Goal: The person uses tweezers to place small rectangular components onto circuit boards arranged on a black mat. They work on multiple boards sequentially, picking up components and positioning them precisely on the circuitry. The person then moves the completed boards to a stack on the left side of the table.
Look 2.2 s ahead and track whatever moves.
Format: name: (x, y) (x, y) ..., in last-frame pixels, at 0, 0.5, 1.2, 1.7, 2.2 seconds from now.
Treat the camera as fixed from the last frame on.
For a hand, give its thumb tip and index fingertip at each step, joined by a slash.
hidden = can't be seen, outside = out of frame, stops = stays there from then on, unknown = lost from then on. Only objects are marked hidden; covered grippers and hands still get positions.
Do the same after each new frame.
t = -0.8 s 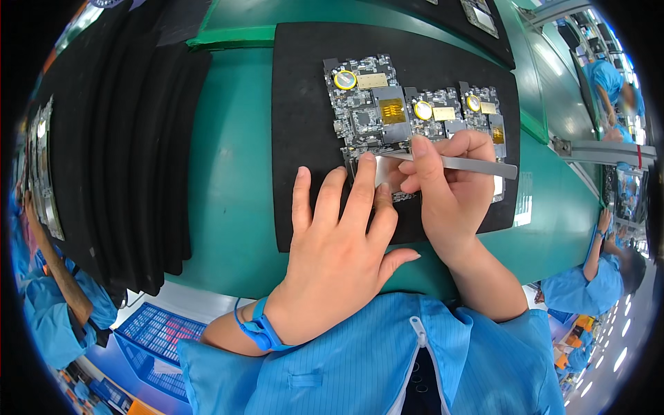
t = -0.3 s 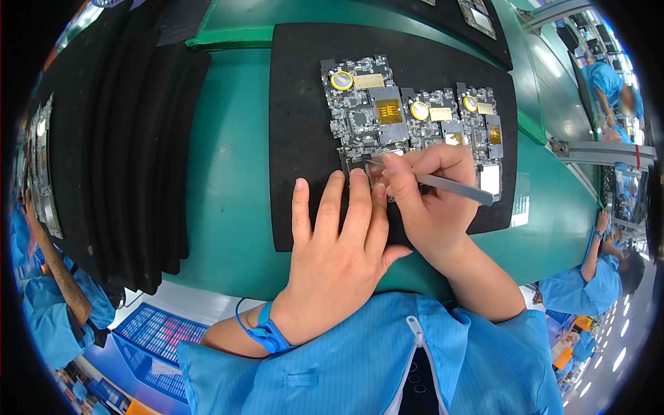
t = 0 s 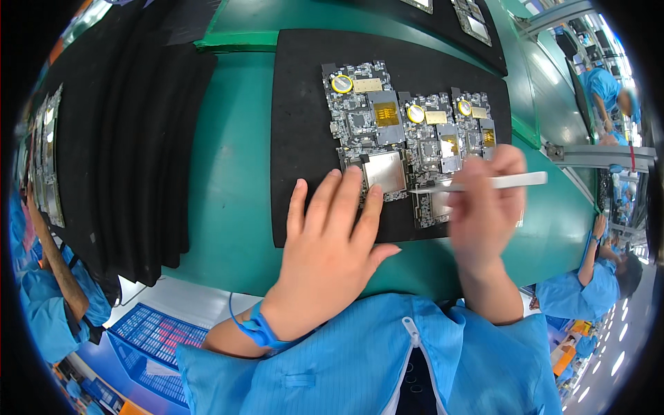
metal tweezers: (481, 185) (529, 172) (515, 154) (397, 109) (102, 115)
black foam mat with three circuit boards: (395, 135) (395, 135) (401, 136) (244, 72) (72, 118)
left hand: (384, 252)/(373, 194) (343, 223)/(321, 168) (301, 210)/(276, 179) unknown
right hand: (474, 161)/(488, 164) (512, 165)/(507, 162) (505, 149)/(499, 147) (550, 105)/(531, 107) (110, 167)/(129, 130)

